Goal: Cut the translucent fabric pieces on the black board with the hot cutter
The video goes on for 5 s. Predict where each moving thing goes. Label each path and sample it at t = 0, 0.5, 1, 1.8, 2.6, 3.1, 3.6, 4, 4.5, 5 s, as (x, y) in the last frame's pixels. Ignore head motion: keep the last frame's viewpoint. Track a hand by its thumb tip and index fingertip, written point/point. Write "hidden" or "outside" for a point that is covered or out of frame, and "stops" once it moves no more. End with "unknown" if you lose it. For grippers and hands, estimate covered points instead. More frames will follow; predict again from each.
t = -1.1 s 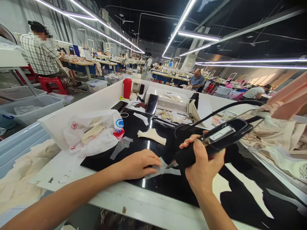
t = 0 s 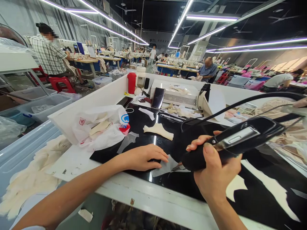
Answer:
black handheld hot cutter: (229, 143) (230, 142) (232, 143) (236, 140) (227, 154) (228, 153) (227, 153) (225, 151) (241, 144) (233, 147)
left hand: (162, 169)/(171, 166) (163, 176)/(173, 176) (162, 177)/(173, 176) (160, 176)/(167, 177) (161, 178)/(166, 178) (161, 177)/(168, 177) (161, 178)/(168, 178) (161, 178)/(167, 176) (164, 183)/(176, 172) (163, 185)/(175, 172)
right hand: (202, 141)/(216, 134) (202, 140)/(216, 136) (204, 142)/(217, 137) (206, 140)/(220, 134) (194, 152)/(204, 142) (193, 153)/(204, 143) (194, 152)/(205, 142) (194, 150)/(207, 141) (211, 140)/(224, 135) (204, 144)/(218, 136)

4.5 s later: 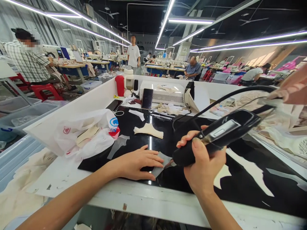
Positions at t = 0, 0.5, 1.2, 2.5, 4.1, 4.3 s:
black handheld hot cutter: (216, 137) (210, 139) (207, 142) (217, 136) (230, 138) (228, 138)
right hand: (192, 136)/(203, 129) (186, 140)/(198, 131) (181, 143)/(194, 135) (191, 137)/(204, 131) (205, 136)/(221, 132) (204, 136)/(219, 131)

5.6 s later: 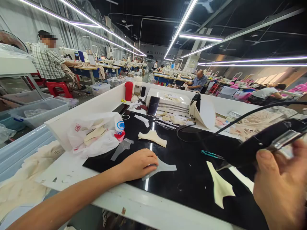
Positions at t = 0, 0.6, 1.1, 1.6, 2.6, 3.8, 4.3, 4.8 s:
black handheld hot cutter: hidden (226, 140) (202, 135) (209, 137) (204, 137) (211, 130) (253, 147) (253, 147)
translucent fabric piece: (161, 167) (162, 167) (162, 168) (162, 167) (162, 170) (157, 167) (155, 163) (153, 144)
left hand: (156, 168)/(159, 168) (158, 172)/(160, 168) (157, 173)/(161, 168) (157, 172)/(162, 169) (158, 179)/(163, 170) (154, 159)/(158, 156) (153, 160)/(152, 160) (151, 144)/(153, 137)

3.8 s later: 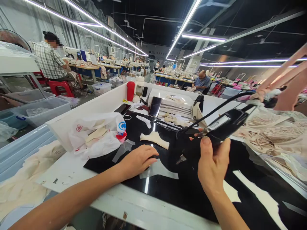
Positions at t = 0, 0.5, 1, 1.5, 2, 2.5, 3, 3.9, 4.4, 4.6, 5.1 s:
black handheld hot cutter: (215, 133) (302, 165) stops
translucent fabric piece: (158, 170) (156, 166) (155, 145) (154, 136) (155, 137) hidden hidden hidden hidden hidden hidden
translucent fabric piece: hidden hidden hidden hidden hidden (225, 189) (227, 189) (273, 190) (213, 213) (187, 203) (169, 190)
left hand: (156, 161)/(159, 158) (154, 162)/(154, 162) (153, 146)/(154, 138) (152, 132)/(157, 127) (150, 134)/(154, 130) (166, 159)/(172, 161) (208, 204)/(211, 199) (217, 208)/(217, 201) (207, 197)/(195, 194) (181, 185)/(175, 184) (160, 170)/(156, 170)
right hand: (202, 136)/(206, 134) (170, 166)/(168, 155) (162, 147)/(161, 149) (159, 136)/(158, 138) (150, 158)/(147, 156) (227, 200)/(221, 198) (230, 199)/(220, 201) outside/(281, 183) (222, 201)/(204, 189) (198, 192)/(190, 182) (178, 189)/(174, 183)

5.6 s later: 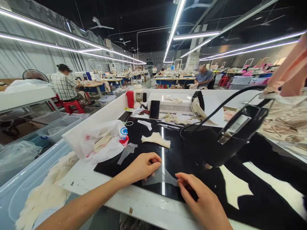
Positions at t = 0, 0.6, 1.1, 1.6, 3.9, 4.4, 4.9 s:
translucent fabric piece: (127, 151) (132, 147) (135, 161) (151, 201) (164, 206) (164, 219) (158, 202)
left hand: (159, 165)/(161, 165) (128, 146)/(131, 149) (140, 151)/(140, 157) (160, 193)/(157, 198) (153, 177)/(146, 183) (155, 209)/(149, 206) (162, 194)/(159, 187)

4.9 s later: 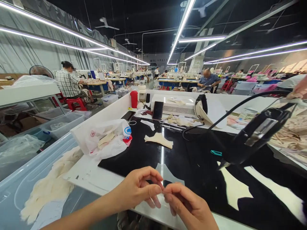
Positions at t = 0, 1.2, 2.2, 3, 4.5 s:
translucent fabric piece: (162, 197) (165, 174) (166, 172) (163, 174) (165, 167)
left hand: (166, 190)/(162, 184) (167, 163)/(166, 167) (165, 166)/(164, 160) (160, 170)/(155, 174) (170, 180)/(166, 177)
right hand: (165, 190)/(163, 198) (169, 173)/(167, 176) (173, 172)/(168, 168) (170, 173)/(166, 172) (169, 173)/(165, 171)

